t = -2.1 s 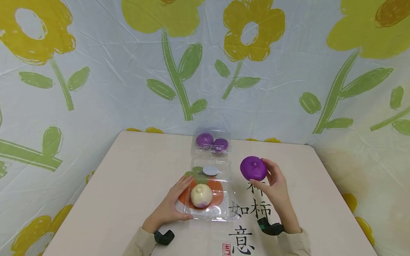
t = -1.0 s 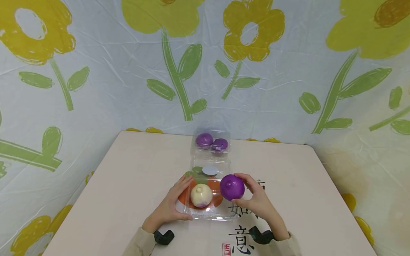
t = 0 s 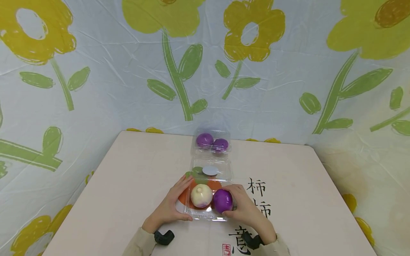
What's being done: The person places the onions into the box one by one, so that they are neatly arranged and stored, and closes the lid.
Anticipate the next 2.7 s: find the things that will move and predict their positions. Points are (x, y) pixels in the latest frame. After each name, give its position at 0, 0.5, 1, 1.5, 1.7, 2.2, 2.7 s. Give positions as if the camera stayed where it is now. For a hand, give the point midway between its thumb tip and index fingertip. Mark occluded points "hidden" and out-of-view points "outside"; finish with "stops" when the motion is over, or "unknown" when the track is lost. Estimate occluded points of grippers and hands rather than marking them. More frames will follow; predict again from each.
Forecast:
right hand: (223, 203) (226, 192) (238, 180) (234, 183) stops

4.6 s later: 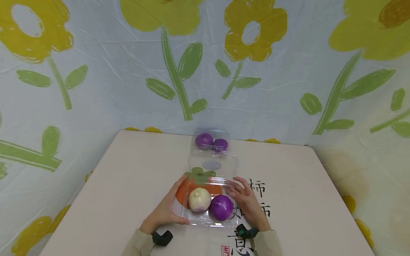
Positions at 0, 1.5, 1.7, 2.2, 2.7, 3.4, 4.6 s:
purple onion: (221, 208) (221, 208) (221, 208) (221, 208) (221, 208) (221, 207) (221, 190)
clear plastic clamshell box: (209, 202) (210, 204) (210, 204) (209, 204) (210, 204) (209, 204) (210, 187)
white onion: (199, 200) (199, 200) (199, 200) (199, 200) (199, 200) (198, 200) (200, 184)
left hand: (187, 200) (187, 202) (186, 204) (186, 216) (190, 225) (191, 225) (193, 204)
right hand: (234, 185) (238, 200) (237, 206) (237, 213) (234, 227) (232, 225) (231, 205)

